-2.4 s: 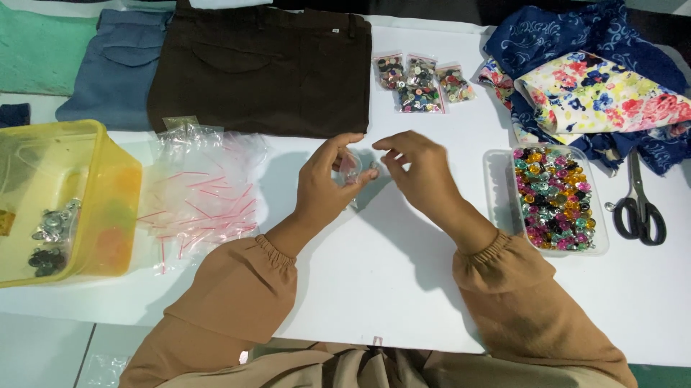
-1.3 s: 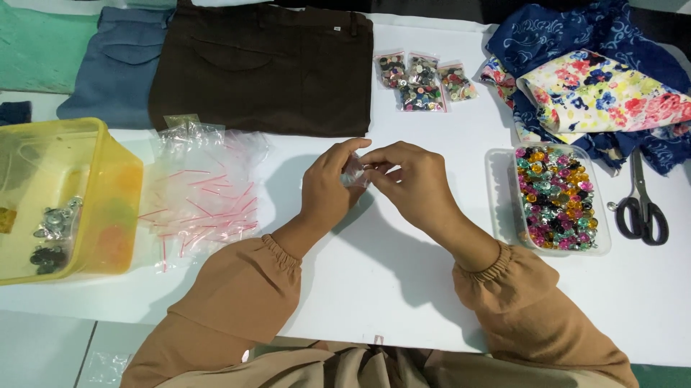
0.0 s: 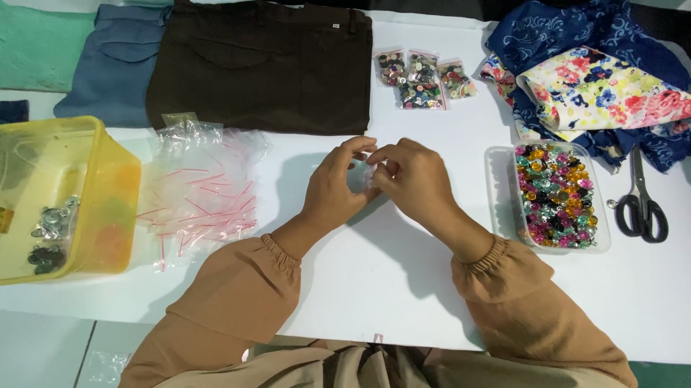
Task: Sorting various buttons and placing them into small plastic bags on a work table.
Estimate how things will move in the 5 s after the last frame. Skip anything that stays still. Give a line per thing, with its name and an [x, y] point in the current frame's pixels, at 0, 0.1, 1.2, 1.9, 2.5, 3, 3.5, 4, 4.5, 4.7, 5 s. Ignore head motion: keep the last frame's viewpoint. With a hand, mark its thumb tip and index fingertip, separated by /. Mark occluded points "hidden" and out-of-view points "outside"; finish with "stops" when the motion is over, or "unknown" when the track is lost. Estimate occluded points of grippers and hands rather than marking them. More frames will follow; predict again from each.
small zip bag of silvery green buttons: [362, 176] [362, 174] [353, 167] [142, 207] [1, 237] [24, 238] [29, 236] [48, 231] [48, 231] [48, 231] hidden
left hand: [382, 186]/[373, 140] [379, 183]/[363, 156] [351, 148]/[342, 151] [137, 219]/[115, 215] outside [6, 271]/[11, 276] [22, 265]/[19, 287] outside [265, 170]/[265, 161] [408, 174]/[412, 164] [518, 189]/[523, 176]
right hand: [385, 166]/[375, 160] [383, 166]/[373, 160] [345, 178]/[349, 167] [159, 204]/[161, 187] [31, 226]/[27, 236] [43, 218]/[43, 225] [66, 229]/[68, 217] [16, 183]/[6, 191] [302, 199]/[292, 189] [415, 200]/[409, 188] [558, 167]/[550, 149]

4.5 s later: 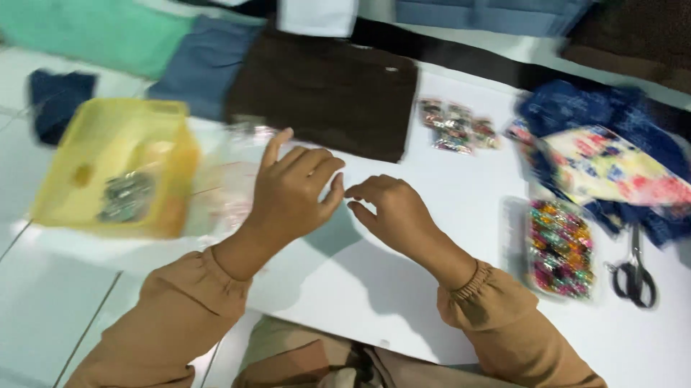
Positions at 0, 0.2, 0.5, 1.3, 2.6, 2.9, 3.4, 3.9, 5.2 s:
pink button: hidden hidden hidden hidden hidden hidden hidden [445, 212] [408, 182]
pink button: hidden hidden hidden hidden hidden hidden hidden [497, 222] [416, 184]
left hand: [338, 174]/[340, 166] [451, 199]/[457, 192] [537, 231]/[542, 221] [545, 238]/[553, 231] [573, 244]/[573, 237] [563, 254]/[566, 249] [549, 261]/[553, 260] [444, 217]/[448, 211] [425, 179]/[438, 165]
right hand: [355, 204]/[348, 195] [447, 224]/[444, 213] [574, 218]/[569, 202] [575, 242]/[572, 229] [568, 249]/[572, 240] [583, 270]/[579, 251] [573, 269]/[572, 252] [508, 230]/[508, 212] [439, 184]/[436, 169]

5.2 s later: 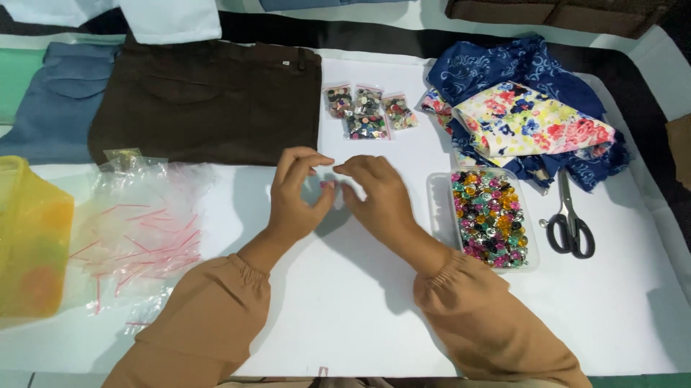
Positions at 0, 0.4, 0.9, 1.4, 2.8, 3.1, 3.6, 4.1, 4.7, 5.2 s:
pink button: hidden hidden hidden hidden [333, 184] [323, 193] stops
pink button: hidden hidden hidden hidden [364, 206] [345, 190] [335, 189] stops
left hand: [328, 180]/[332, 164] [458, 191]/[467, 185] [473, 186]/[478, 174] [471, 189]/[480, 175] [328, 191]/[336, 186] [317, 197]/[322, 192] [316, 194]/[318, 191] [326, 196]/[327, 193] [469, 206]/[473, 200] [486, 202]/[490, 198]
right hand: [346, 183]/[336, 167] [514, 172]/[498, 170] [501, 186]/[493, 178] [505, 190]/[497, 180] [368, 210]/[366, 202] [347, 196]/[343, 185] [339, 195]/[333, 183] [346, 196]/[339, 183] [501, 186]/[496, 175] [508, 198]/[503, 191]

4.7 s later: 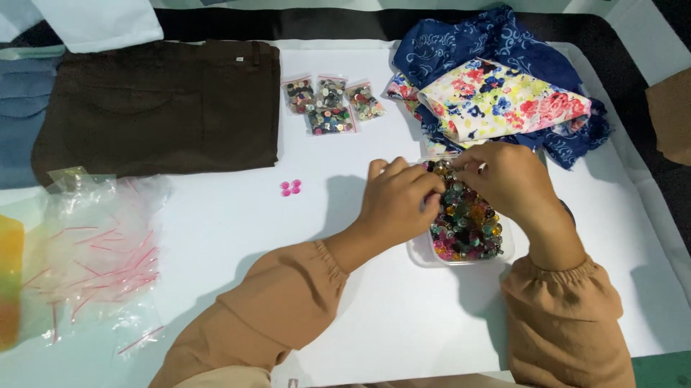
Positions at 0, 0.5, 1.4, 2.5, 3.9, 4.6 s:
pink button: hidden hidden hidden [269, 202] hidden [285, 204]
left hand: [435, 198]/[437, 192] [454, 191]/[458, 187] [458, 198]/[456, 191] [273, 208]/[263, 204] [334, 225]/[332, 199] [436, 217]/[444, 205]
right hand: [467, 173]/[462, 162] [477, 185]/[473, 178] [475, 198]/[470, 187] [308, 211]/[302, 199] [344, 196]/[334, 179] [483, 215]/[475, 195]

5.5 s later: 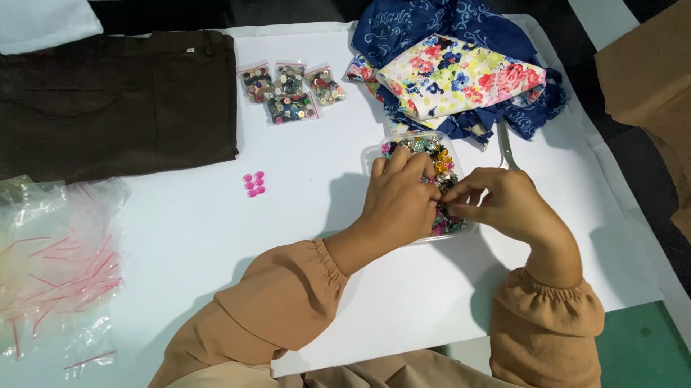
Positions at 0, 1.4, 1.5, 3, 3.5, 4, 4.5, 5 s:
left hand: [428, 202]/[431, 202] [433, 219]/[428, 212] [433, 217]/[428, 212] [249, 214]/[246, 208] [251, 211]/[251, 206] [132, 206]/[124, 187] outside/[55, 371] [49, 368]/[46, 363]
right hand: [452, 212]/[448, 198] [445, 216]/[444, 200] [446, 216]/[444, 200] [271, 199]/[267, 189] [268, 204]/[264, 196] [216, 237]/[205, 234] outside/[83, 357] [79, 357]/[77, 353]

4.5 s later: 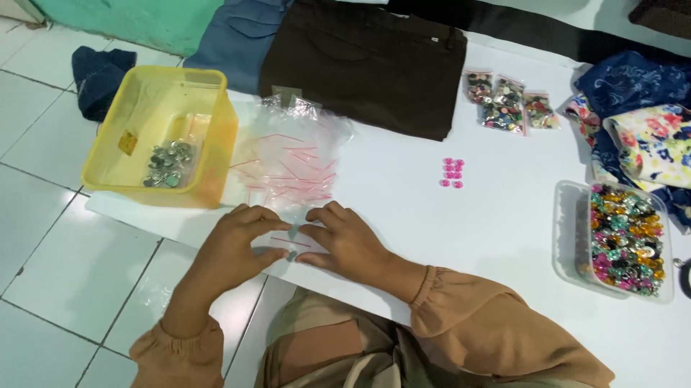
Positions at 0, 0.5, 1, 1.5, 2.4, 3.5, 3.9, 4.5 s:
small clear zip bag with red seal: [292, 239] [301, 228] [408, 160] [450, 156] [446, 166] [452, 166] [433, 144] [435, 143]
left hand: [282, 250]/[287, 230] [294, 226]/[298, 221] [416, 157]/[416, 155] [452, 151]/[446, 152] [454, 177]/[448, 160] [449, 169]/[459, 140] [439, 151]/[440, 125] [440, 154]/[443, 127]
right hand: [300, 254]/[303, 230] [314, 228]/[311, 225] [423, 163]/[416, 162] [486, 149]/[480, 133] [455, 161]/[451, 160] [459, 158]/[455, 149] [474, 158]/[466, 142] [464, 180]/[459, 178]

